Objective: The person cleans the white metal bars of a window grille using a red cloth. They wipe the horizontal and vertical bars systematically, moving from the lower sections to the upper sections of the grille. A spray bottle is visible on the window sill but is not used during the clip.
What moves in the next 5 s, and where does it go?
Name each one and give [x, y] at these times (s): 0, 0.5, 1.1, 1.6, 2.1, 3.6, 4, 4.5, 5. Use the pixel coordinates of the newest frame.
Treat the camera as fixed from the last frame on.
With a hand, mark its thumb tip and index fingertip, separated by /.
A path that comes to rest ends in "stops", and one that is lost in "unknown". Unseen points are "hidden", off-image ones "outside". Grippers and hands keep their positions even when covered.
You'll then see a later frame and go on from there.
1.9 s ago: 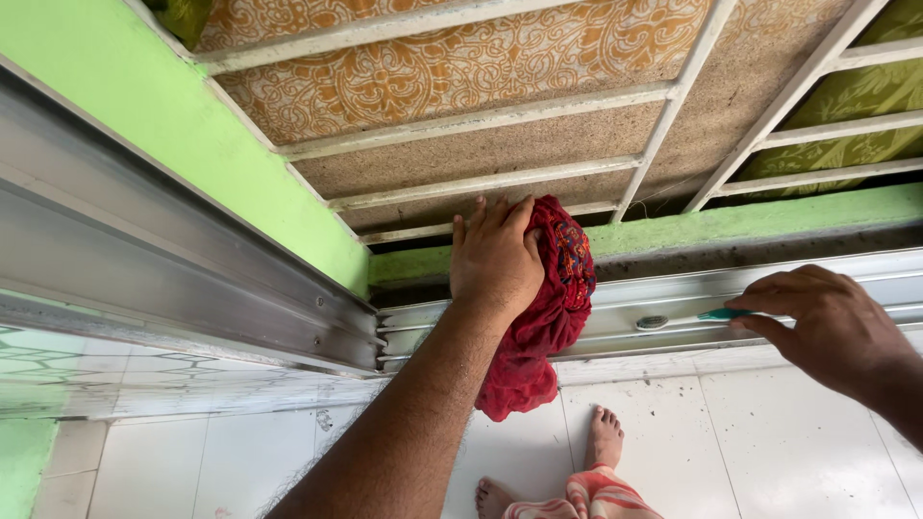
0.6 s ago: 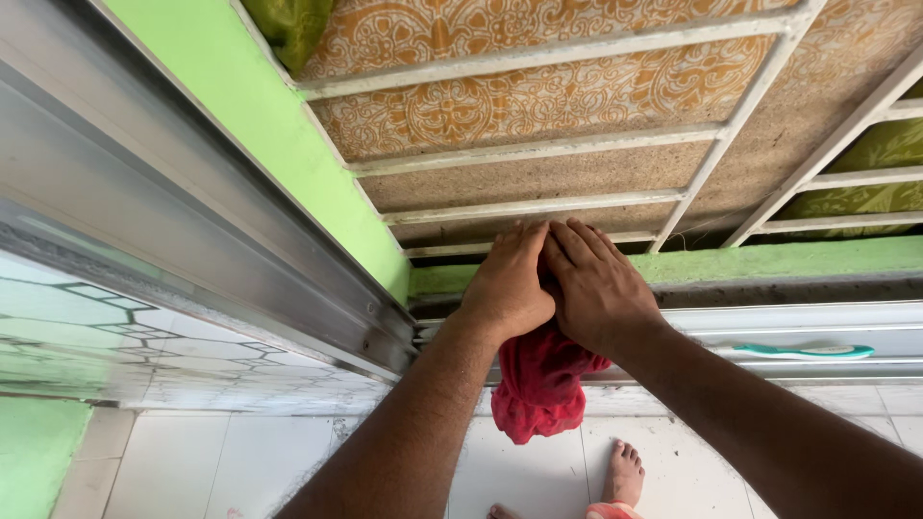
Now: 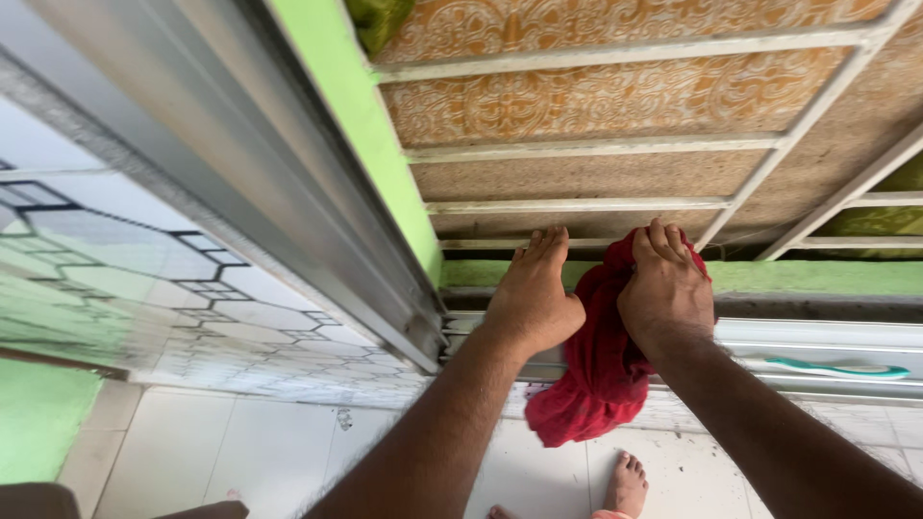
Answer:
red cloth: [606, 353] [577, 333] [724, 238] outside hidden outside outside outside outside
left hand: [557, 296]/[555, 227] [547, 236]/[557, 250] [721, 96]/[728, 133] outside outside outside outside unknown
right hand: [645, 269]/[640, 230] [588, 251]/[574, 217] [754, 158]/[846, 68] unknown

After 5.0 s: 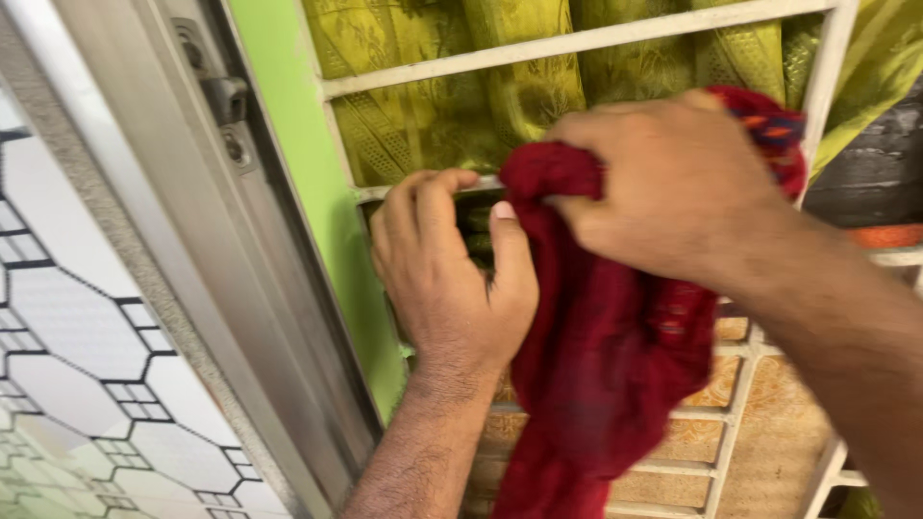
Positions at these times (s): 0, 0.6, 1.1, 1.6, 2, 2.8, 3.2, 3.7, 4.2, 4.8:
red cloth: [606, 339] [649, 360] [532, 368] [525, 363] [612, 347] [521, 291] [581, 290] [635, 386] [655, 396] [662, 392]
bunched olive green curtain: [519, 108] [519, 108] [519, 108] [519, 108] [519, 108] [519, 108] [519, 108] [519, 108] [577, 191] [580, 184]
left hand: [499, 213]/[467, 182] [483, 261]/[460, 203] [414, 251]/[359, 194] [422, 252]/[380, 205] [507, 268]/[495, 262] [470, 351]/[386, 324] [494, 374]/[444, 300] [602, 310]/[606, 294] [641, 287]/[616, 238] [634, 263]/[600, 250]
right hand: [555, 205]/[553, 159] [563, 221]/[579, 174] [411, 229]/[413, 176] [421, 240]/[412, 176] [590, 188]/[602, 133] [414, 349]/[392, 276] [519, 329]/[498, 268] [679, 393]/[636, 315] [691, 410]/[658, 328] [704, 394]/[685, 306]

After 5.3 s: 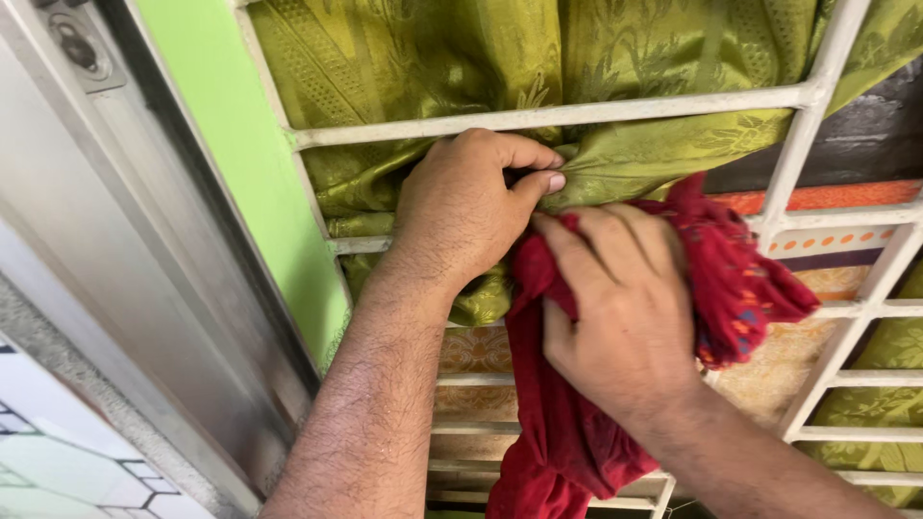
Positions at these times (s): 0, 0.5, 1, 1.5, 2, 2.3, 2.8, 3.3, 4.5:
red cloth: [562, 375] [551, 380] [601, 387] [758, 334] [855, 306] [909, 218] [892, 359] outside outside
bunched olive green curtain: [548, 108] [557, 110] [489, 143] stops
left hand: [561, 184]/[553, 176] [469, 140]/[469, 144] [471, 148]/[478, 165] [696, 241]/[684, 207] [814, 289]/[868, 199] [878, 316]/[874, 178] [863, 244]/[894, 209] [868, 295]/[922, 260] [896, 327]/outside
right hand: [565, 291]/[551, 220] [433, 281]/[420, 233] [601, 281]/[552, 211] [851, 261]/[893, 177] [903, 208]/[887, 195] [911, 230]/outside [853, 221]/[854, 151] [893, 285]/outside [893, 292]/outside

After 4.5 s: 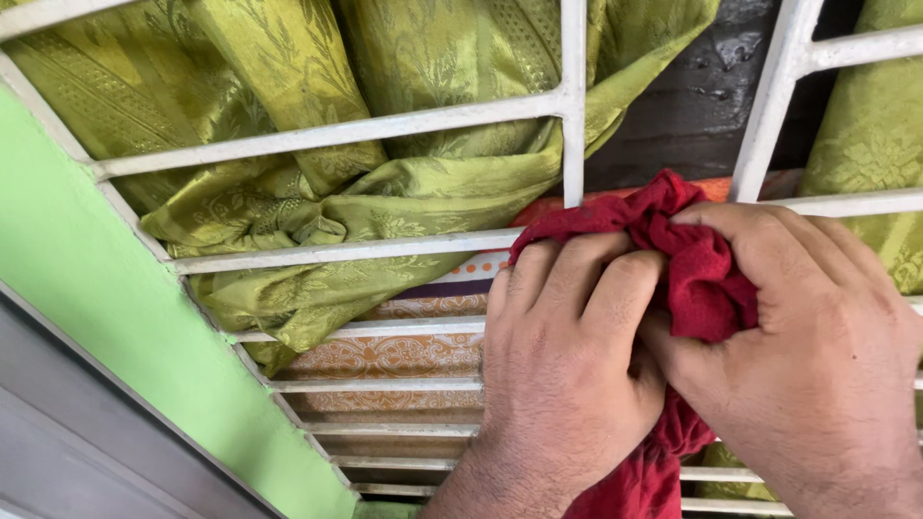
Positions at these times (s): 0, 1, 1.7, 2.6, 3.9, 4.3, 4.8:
red cloth: [692, 288] [690, 394] [577, 389] [563, 376] [610, 484] [671, 506] [762, 498]
left hand: [637, 331]/[656, 255] [616, 459]/[647, 364] [565, 427]/[556, 340] [536, 424]/[537, 357] [576, 459]/[582, 425] [643, 432]/[637, 366] [720, 457]/[700, 419]
right hand: [650, 297]/[696, 216] [654, 434]/[731, 327] [583, 359]/[620, 301] [592, 382]/[595, 286] [642, 410]/[691, 340] [698, 420]/[729, 357] [813, 445]/[875, 377]

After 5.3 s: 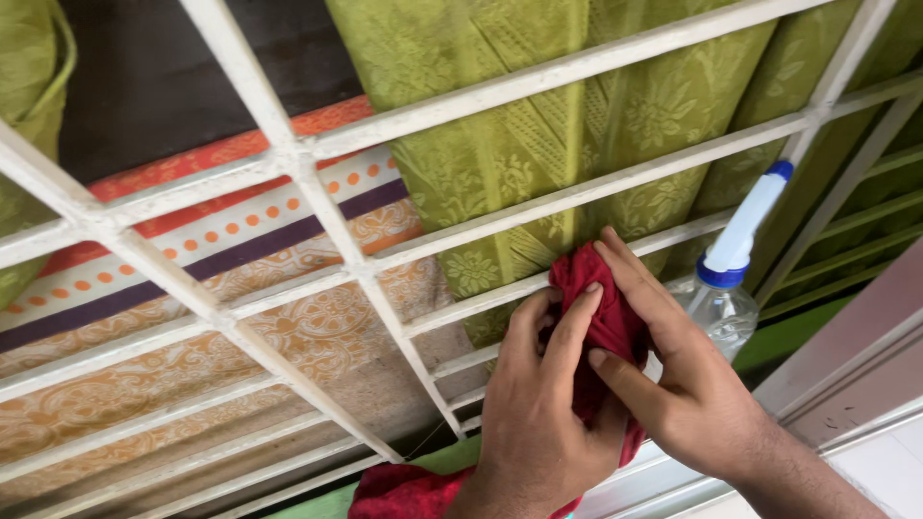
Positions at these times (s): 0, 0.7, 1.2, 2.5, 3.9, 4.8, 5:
red cloth: [606, 332] [624, 339] [617, 346] [604, 350] [603, 344] [541, 377] [491, 386]
clear spray bottle with blue and white nozzle: [717, 306] [707, 305] [744, 341] [785, 436] [691, 367] stops
left hand: [620, 388]/[589, 284] [616, 322]/[600, 256] [615, 316]/[612, 240] [607, 301]/[610, 235] [606, 306]/[603, 236] [545, 284]/[524, 234] [506, 330]/[451, 270]
right hand: [598, 357]/[602, 246] [660, 353]/[764, 289] [692, 381]/[793, 328] [731, 438]/[842, 407] [685, 370]/[833, 383] [522, 279]/[563, 206] [478, 316]/[474, 259]

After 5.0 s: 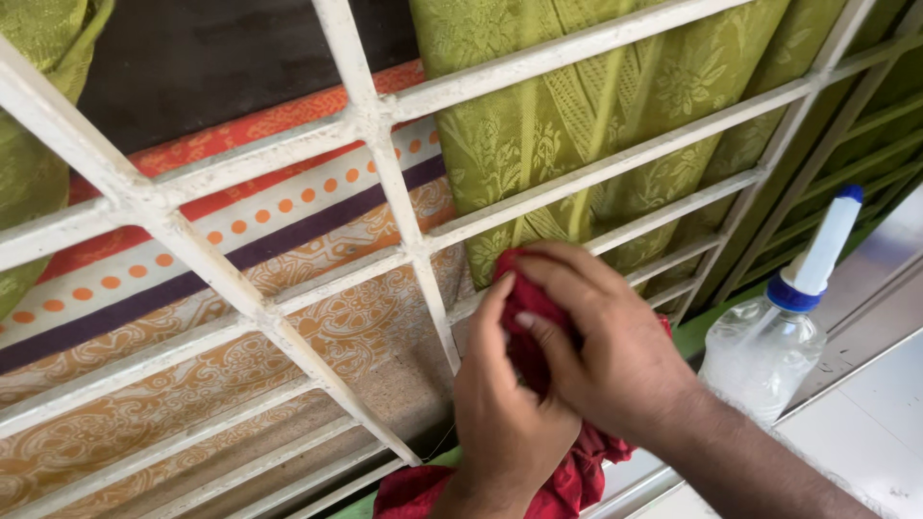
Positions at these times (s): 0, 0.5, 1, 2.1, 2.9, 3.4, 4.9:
red cloth: [555, 389] [625, 373] [617, 418] [564, 470] [639, 346] [622, 370] [530, 406]
left hand: [564, 332]/[504, 277] [586, 338]/[562, 286] [593, 313]/[579, 276] [527, 348]/[514, 258] [534, 333]/[519, 258] [539, 335]/[523, 259] [511, 331]/[450, 288]
right hand: [528, 322]/[515, 266] [632, 241]/[623, 228] [604, 293]/[594, 234] [538, 331]/[523, 270] [702, 244]/[723, 172] [653, 263]/[651, 210] [459, 247]/[445, 181]

